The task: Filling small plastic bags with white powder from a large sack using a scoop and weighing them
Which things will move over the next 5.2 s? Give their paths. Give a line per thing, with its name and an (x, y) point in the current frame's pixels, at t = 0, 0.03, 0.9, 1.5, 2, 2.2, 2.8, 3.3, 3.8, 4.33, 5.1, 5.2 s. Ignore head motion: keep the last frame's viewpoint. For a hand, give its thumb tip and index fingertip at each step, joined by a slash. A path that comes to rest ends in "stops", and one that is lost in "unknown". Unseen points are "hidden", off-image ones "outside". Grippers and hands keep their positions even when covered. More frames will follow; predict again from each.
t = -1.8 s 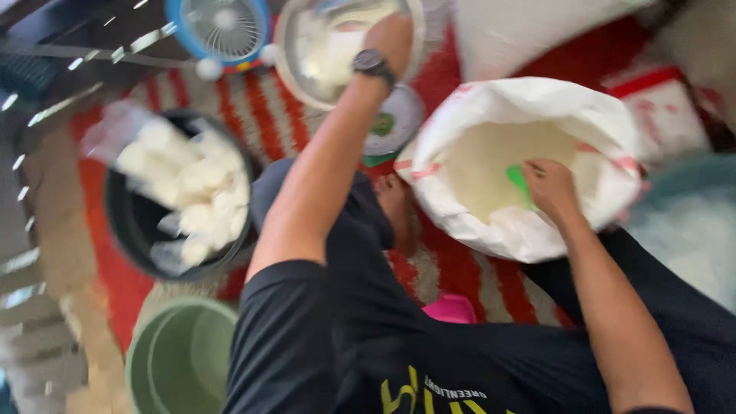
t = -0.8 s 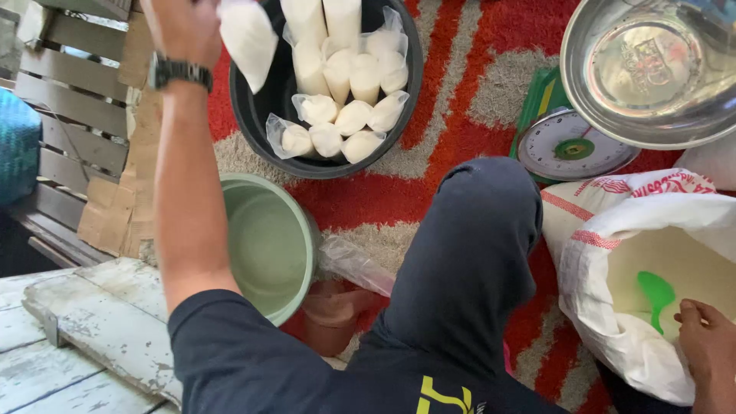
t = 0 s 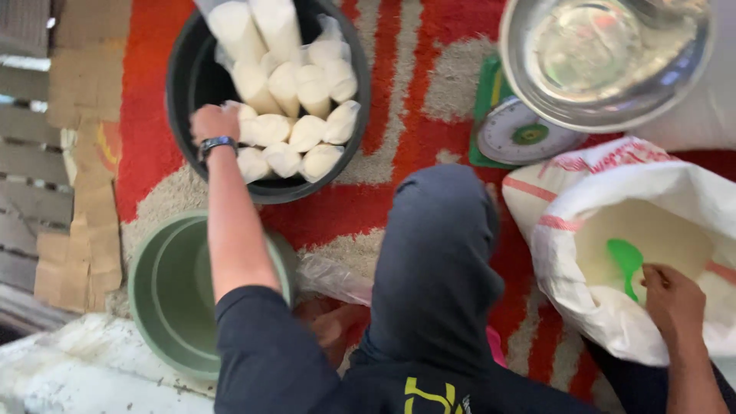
green plastic scoop: (626, 259) (626, 259) (626, 259) (626, 259) (626, 259) (626, 259) (626, 259) (626, 259) hidden hidden (630, 262) (654, 244)
small clear plastic bag: hidden hidden hidden hidden hidden outside outside outside outside (725, 293) outside outside
left hand: (231, 105)/(219, 113) (230, 98)/(213, 111) outside (659, 297)/(688, 280) (684, 307)/(702, 286) (710, 334)/outside outside outside outside/(730, 299) (698, 266)/(699, 253) outside outside
right hand: (652, 274)/(647, 272) (652, 274)/(645, 272) outside outside outside outside outside outside outside (734, 329)/(727, 336) (613, 279)/(606, 280) (637, 264)/(634, 266)

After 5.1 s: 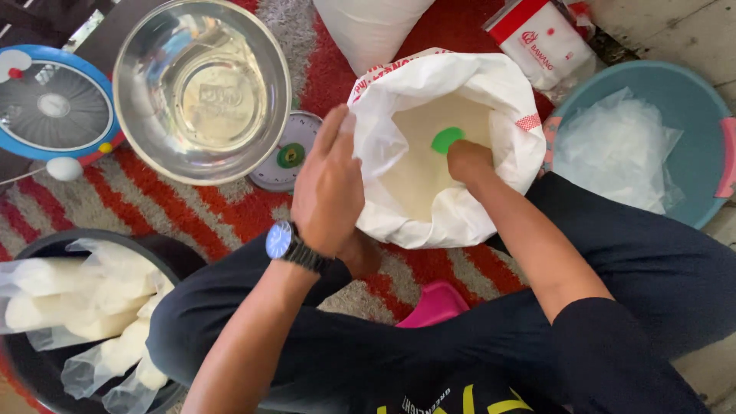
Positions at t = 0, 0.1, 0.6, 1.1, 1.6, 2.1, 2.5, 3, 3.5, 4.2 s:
green plastic scoop: (447, 141) (440, 119) (434, 117) (428, 115) (418, 147) (406, 187) (437, 182) (427, 194) (425, 200) (418, 191)
small clear plastic bag: (377, 140) (380, 150) (370, 135) (370, 133) (394, 151) (383, 154) (386, 162) (411, 168) (415, 180) (414, 186)
left hand: (351, 157)/(352, 116) (354, 162)/(356, 121) (350, 152)/(345, 100) (348, 161)/(350, 112) (375, 177)/(376, 133) (368, 176)/(366, 136) (369, 177)/(371, 141) (392, 193)/(401, 158) (395, 194)/(403, 160) (394, 200)/(401, 165)
right hand: (458, 159)/(461, 161) (454, 137)/(459, 135) (420, 125)/(423, 120) (450, 128)/(453, 125) (420, 183)/(426, 184) (435, 183)/(444, 191) (482, 182)/(476, 191) (472, 194)/(481, 209) (468, 210)/(470, 221) (435, 213)/(429, 189)

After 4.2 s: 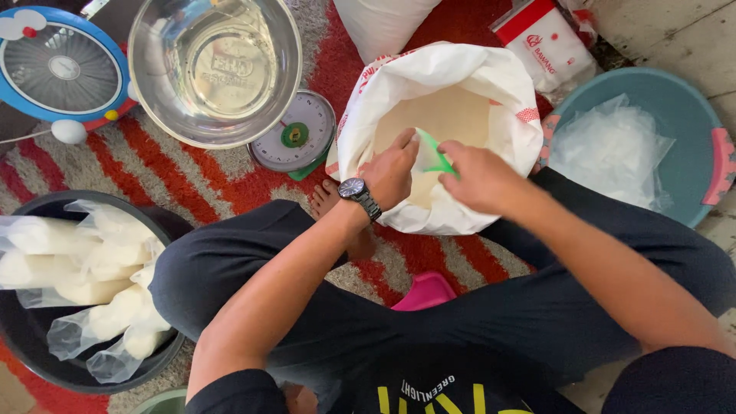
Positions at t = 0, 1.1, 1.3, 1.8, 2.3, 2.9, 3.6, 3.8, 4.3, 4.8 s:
green plastic scoop: (431, 155) (453, 123) (441, 152) (434, 162) (426, 174) (479, 131) (448, 151) (446, 149) (446, 138) (443, 128)
small clear plastic bag: (423, 159) (407, 141) (409, 142) (414, 143) (416, 139) (425, 147) (419, 165) (419, 168) (424, 164) (425, 160)
left hand: (403, 172)/(412, 138) (384, 149)/(391, 113) (387, 149)/(394, 108) (395, 144)/(401, 106) (395, 148)/(405, 105) (397, 155)/(414, 119) (400, 162)/(414, 127) stops
right hand: (446, 179)/(440, 157) (497, 140)/(482, 124) (467, 153)/(465, 146) (441, 170)/(440, 171) (446, 161)/(449, 168) (528, 135)/(517, 128) (493, 152)/(485, 155) (488, 152)/(488, 162) (486, 144)/(483, 147) (483, 139)/(486, 149)

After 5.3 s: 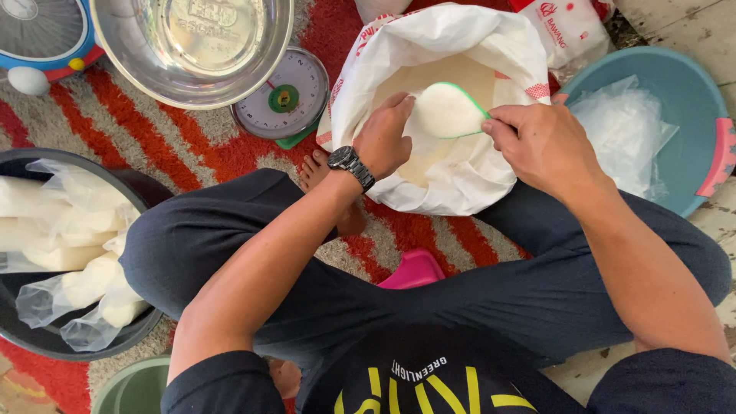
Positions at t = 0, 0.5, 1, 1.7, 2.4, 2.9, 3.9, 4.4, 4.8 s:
green plastic scoop: (449, 112) (450, 110) (450, 110) (448, 110) (446, 110) (443, 111) (449, 102) (420, 99) (422, 90)
left hand: (404, 140)/(411, 99) (404, 141)/(411, 100) (405, 141)/(412, 98) (404, 141)/(410, 102) (405, 141)/(409, 101) (404, 142)/(409, 102) (400, 143)/(407, 101) (405, 139)/(407, 130) (418, 123)/(403, 108)
right hand: (495, 127)/(483, 126) (493, 125)/(494, 137) (493, 125)/(493, 138) (490, 127)/(486, 128) (487, 127)/(481, 124) (487, 129)/(482, 126) (474, 146)/(484, 116) (445, 140)/(445, 101) (444, 139)/(453, 93)

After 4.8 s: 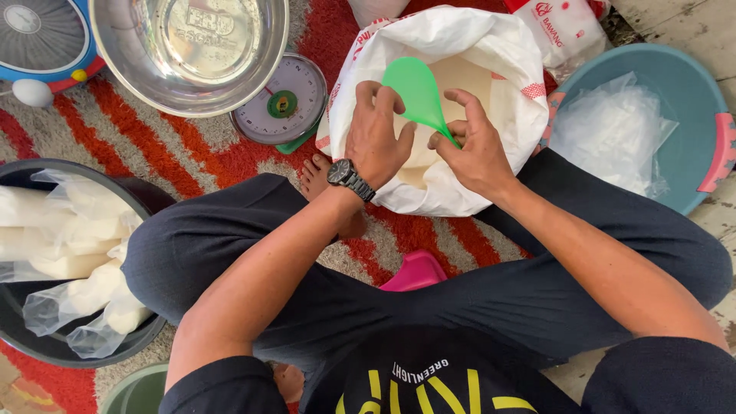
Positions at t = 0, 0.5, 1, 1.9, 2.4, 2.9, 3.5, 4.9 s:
green plastic scoop: (415, 93) (414, 94) (422, 89) (445, 88) (428, 131) (416, 165) (474, 104) (436, 113)
small clear plastic bag: (421, 147) (418, 147) (416, 139) (402, 116) (405, 108) (409, 109) (408, 117) (415, 136)
left hand: (412, 126)/(396, 111) (417, 130)/(414, 127) (390, 134)/(398, 129) (374, 124)/(391, 83) (377, 118)/(396, 69) (380, 120)/(401, 75) (382, 128)/(401, 85) (396, 140)/(404, 96)
right hand: (438, 140)/(446, 95) (431, 145)/(440, 93) (435, 146)/(437, 112) (469, 119)/(461, 122) (432, 123)/(434, 122) (432, 152)/(438, 158) (520, 120)/(516, 124) (473, 132)/(472, 130)

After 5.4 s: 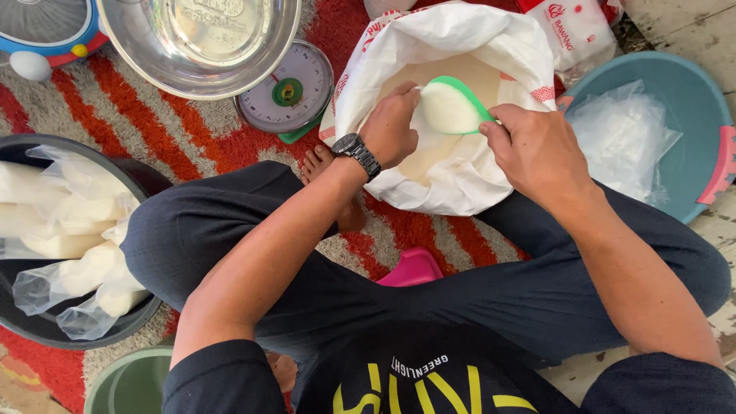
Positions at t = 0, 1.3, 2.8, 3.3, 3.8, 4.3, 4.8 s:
green plastic scoop: (453, 106) (449, 105) hidden (433, 135) (492, 96) (469, 98) (466, 100)
small clear plastic bag: (428, 133) (429, 129) (429, 102) (425, 107) (429, 114) (433, 123) (433, 125)
left hand: (409, 132)/(419, 90) (406, 132)/(417, 95) (400, 115)/(420, 70) (404, 124)/(417, 70) (404, 125)/(421, 85) (408, 124)/(426, 87) (412, 128)/(424, 90)
right hand: (490, 127)/(488, 125) (482, 130)/(487, 124) (432, 148)/(431, 139) (465, 132)/(466, 143) (541, 115)/(525, 117) (514, 122)/(503, 127) (509, 124)/(501, 136)

